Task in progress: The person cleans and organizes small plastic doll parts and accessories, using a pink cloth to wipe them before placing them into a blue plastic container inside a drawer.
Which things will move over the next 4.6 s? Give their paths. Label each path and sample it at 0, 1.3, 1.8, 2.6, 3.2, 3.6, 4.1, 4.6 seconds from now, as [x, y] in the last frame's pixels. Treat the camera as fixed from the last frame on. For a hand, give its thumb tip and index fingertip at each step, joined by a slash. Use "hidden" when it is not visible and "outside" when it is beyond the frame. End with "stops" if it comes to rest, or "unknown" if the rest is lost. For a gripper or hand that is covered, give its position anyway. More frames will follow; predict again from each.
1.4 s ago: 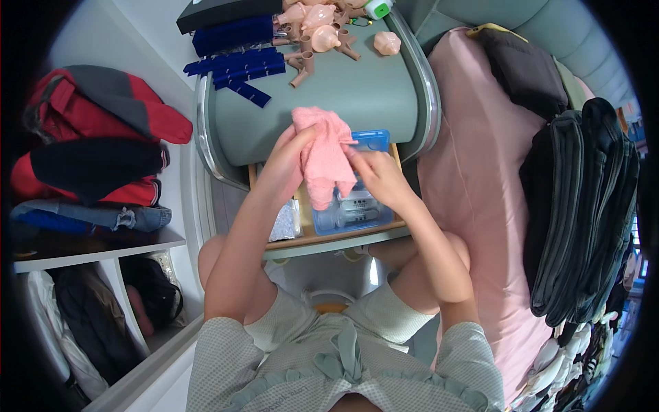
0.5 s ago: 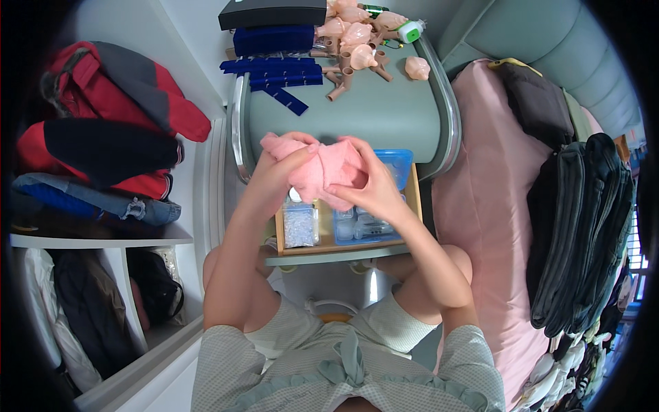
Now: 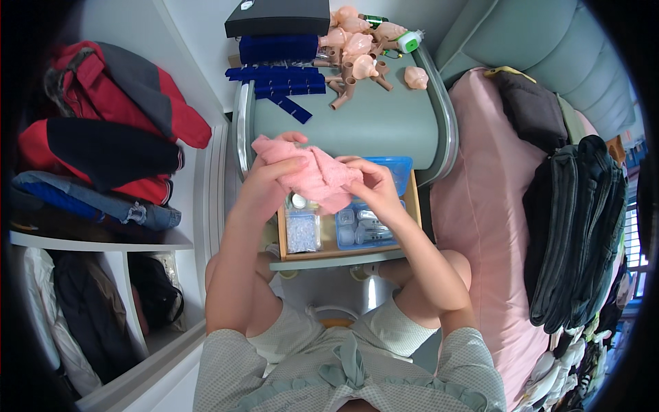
pink cloth: [312, 173] [338, 190] [333, 155] [339, 132] [342, 136] [347, 146] [359, 154] [364, 166]
small white and pale blue nail file: hidden hidden hidden hidden hidden [396, 66] [402, 99] [373, 136]
left hand: [301, 162]/[290, 140] [346, 179]/[351, 169] [377, 185]/[391, 156] [360, 113]/[365, 98] [357, 127]/[359, 107] [359, 122]/[367, 118] [380, 127]/[386, 124] [372, 140]/[382, 139]
right hand: [343, 185]/[337, 172] [375, 152]/[364, 146] [369, 131]/[368, 124] [387, 65]/[389, 65] [378, 69]/[386, 67] [406, 73]/[411, 70] [418, 122]/[425, 109] [384, 163]/[390, 145]

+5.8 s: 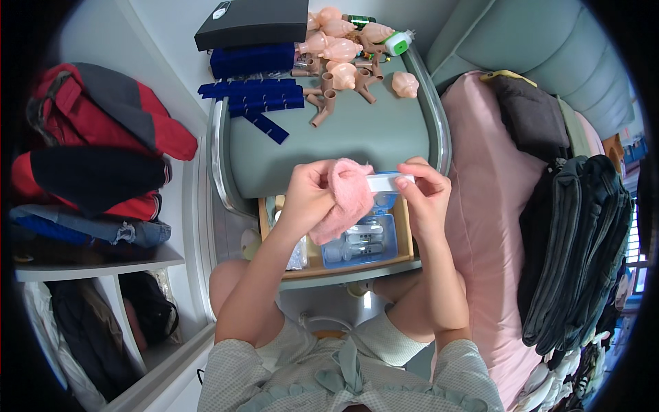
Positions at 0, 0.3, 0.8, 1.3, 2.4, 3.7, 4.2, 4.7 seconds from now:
pink cloth: [345, 198] [347, 200] [346, 191] [322, 181] [335, 192] [348, 216] [353, 223] [347, 222]
small white and pale blue nail file: [385, 182] [381, 180] [375, 169] [356, 174] [359, 173] [364, 212] [378, 202] [362, 202]
left hand: [353, 184]/[359, 172] [347, 184]/[358, 174] [343, 171]/[355, 158] [316, 156]/[324, 146] [339, 175]/[343, 166] [359, 190]/[368, 193] [368, 201]/[377, 203] [359, 191]/[367, 200]
right hand: [392, 183]/[396, 166] [387, 176]/[384, 159] [403, 166]/[400, 156] [365, 183]/[368, 169] [349, 196]/[358, 186] [372, 182]/[357, 173] [390, 168]/[374, 163] [380, 172]/[373, 164]

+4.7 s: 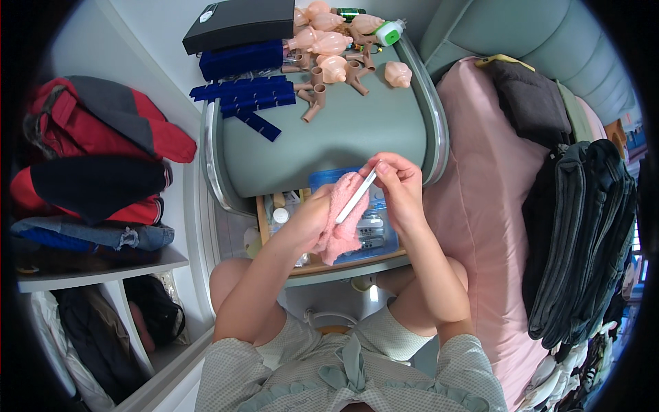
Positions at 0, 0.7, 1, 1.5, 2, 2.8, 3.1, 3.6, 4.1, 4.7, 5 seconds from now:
pink cloth: [342, 216] [348, 218] [348, 222] [335, 198] [341, 199] [309, 188] [304, 191] [292, 204] [310, 200] [313, 192] [298, 197]
small white and pale blue nail file: [356, 196] [371, 204] [379, 195] [361, 178] [375, 171] [341, 174] [359, 187] [366, 234] [358, 233] hidden hidden
left hand: [352, 185]/[362, 194] [371, 185]/[377, 203] [375, 198]/[378, 213] [342, 169]/[349, 170] [350, 174]/[365, 167] [306, 158]/[313, 155] [306, 165]/[310, 164] [299, 184]/[303, 184] [313, 173]/[325, 170] [313, 160]/[335, 148] [290, 162]/[316, 147]
right hand: [373, 164]/[365, 157] [370, 168]/[374, 171] [384, 160]/[385, 163] [364, 170]/[377, 174] [393, 150]/[402, 157] [358, 182]/[352, 169] [376, 194]/[368, 186] [388, 229]/[386, 223] [376, 233]/[373, 235] [343, 212]/[330, 211] [334, 240]/[324, 207]

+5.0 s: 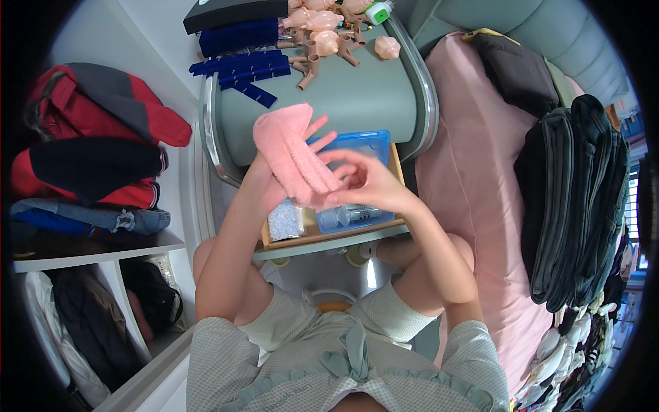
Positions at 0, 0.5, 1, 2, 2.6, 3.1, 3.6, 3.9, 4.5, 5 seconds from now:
pink cloth: [295, 154] [305, 153] [305, 143] [310, 175] [324, 150] [309, 133] [269, 111] [260, 109] [282, 113] [291, 106]
left hand: [287, 119]/[311, 111] [255, 134]/[302, 148] [226, 136]/[267, 129] [329, 136]/[335, 119] [339, 129]/[359, 112] [289, 104]/[319, 95] [254, 80]/[286, 71] [260, 73]/[288, 76] [279, 80]/[314, 87] [280, 77]/[320, 79]
right hand: [330, 196]/[320, 165] [344, 137]/[341, 120] [350, 137]/[349, 93] [353, 124]/[343, 122] [349, 102]/[353, 90] [346, 89]/[344, 78] [300, 57]/[298, 52] [320, 32]/[318, 29] [312, 29]/[315, 14] [345, 28]/[351, 25]

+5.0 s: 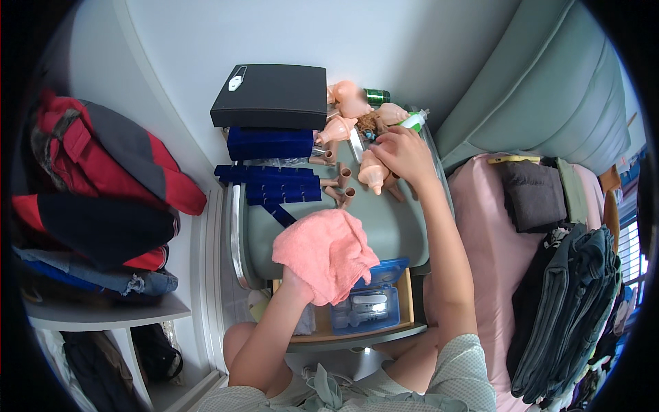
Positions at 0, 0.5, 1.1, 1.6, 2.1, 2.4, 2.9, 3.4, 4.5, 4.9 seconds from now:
pink cloth: [324, 253] [327, 253] [334, 256] [331, 264] [357, 276] [347, 283] [345, 270] [360, 273] [354, 270] [360, 276]
small white and pale blue nail file: [356, 143] [355, 135] [377, 119] [380, 238] [359, 261] [357, 264] [353, 268] [371, 260] [363, 262] [367, 258]
left hand: [315, 219]/[353, 226] [324, 219]/[359, 227] [338, 225]/[366, 230] [371, 265]/[370, 243] [352, 259]/[372, 250] [344, 264]/[361, 262] [336, 256]/[350, 241] [359, 260]/[375, 247] [356, 253]/[365, 243] [361, 256]/[372, 249]
right hand: [378, 146]/[384, 139] [356, 144]/[367, 135] [377, 123]/[384, 117] [388, 239]/[375, 230] [359, 279]/[366, 263] [351, 294]/[360, 283] [354, 289]/[358, 285] [366, 280]/[372, 279] [363, 282]/[366, 278] [362, 282]/[366, 278]

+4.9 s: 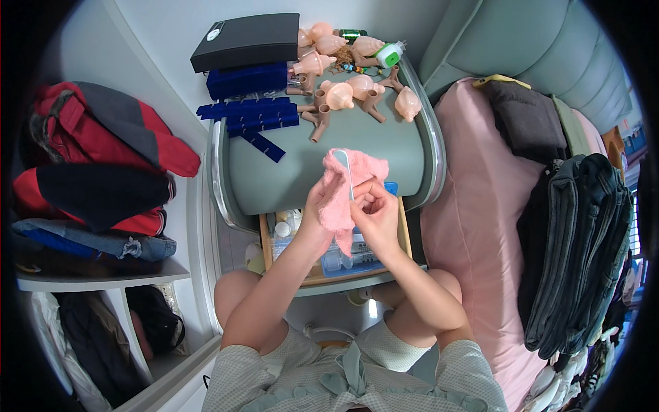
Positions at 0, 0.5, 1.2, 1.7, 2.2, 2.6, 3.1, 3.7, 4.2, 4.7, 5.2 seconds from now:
pink cloth: [340, 194] [324, 201] [341, 221] [348, 213] [341, 215] [344, 223] [350, 220] [333, 204] [311, 190] [314, 201] [294, 188]
small white and pale blue nail file: [347, 175] [334, 176] [356, 207] [367, 180] [362, 192] [366, 183] [372, 185] [368, 176] [346, 183] [343, 193] [378, 226]
left hand: [337, 168]/[352, 167] [319, 158]/[337, 191] [358, 173]/[363, 185] [352, 183]/[371, 184] [349, 185]/[362, 181] [353, 186]/[363, 198] [353, 194]/[367, 194] [331, 168]/[343, 177] [311, 158]/[322, 165] [308, 155]/[322, 163] [292, 159]/[306, 157]
right hand: [344, 204]/[348, 198] [365, 187]/[367, 195] [367, 181]/[361, 170] [375, 173]/[377, 163] [358, 198]/[353, 173] [359, 189]/[353, 171] [376, 175]/[367, 167] [379, 172]/[378, 159] [353, 197]/[358, 179] [355, 215]/[350, 188] [394, 229]/[387, 216]

